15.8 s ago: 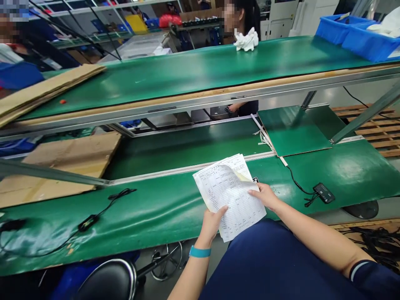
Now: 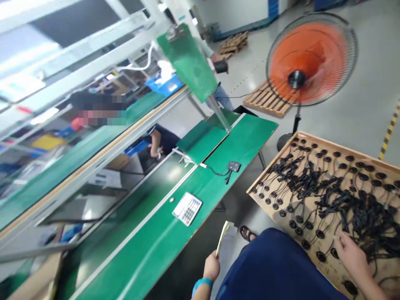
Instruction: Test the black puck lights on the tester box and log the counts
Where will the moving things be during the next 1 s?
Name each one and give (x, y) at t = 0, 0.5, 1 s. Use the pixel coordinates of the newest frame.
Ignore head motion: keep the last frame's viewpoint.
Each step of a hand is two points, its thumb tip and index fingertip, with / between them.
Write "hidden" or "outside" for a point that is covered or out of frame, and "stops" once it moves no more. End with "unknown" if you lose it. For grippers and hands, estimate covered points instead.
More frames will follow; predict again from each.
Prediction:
stack of white and yellow paper forms: (224, 235) (170, 256) (162, 268)
left hand: (221, 258)/(224, 259) (163, 265)/(170, 260) (157, 274)/(159, 273)
right hand: (335, 239)/(333, 234) (220, 213)/(222, 209) (189, 224)/(185, 218)

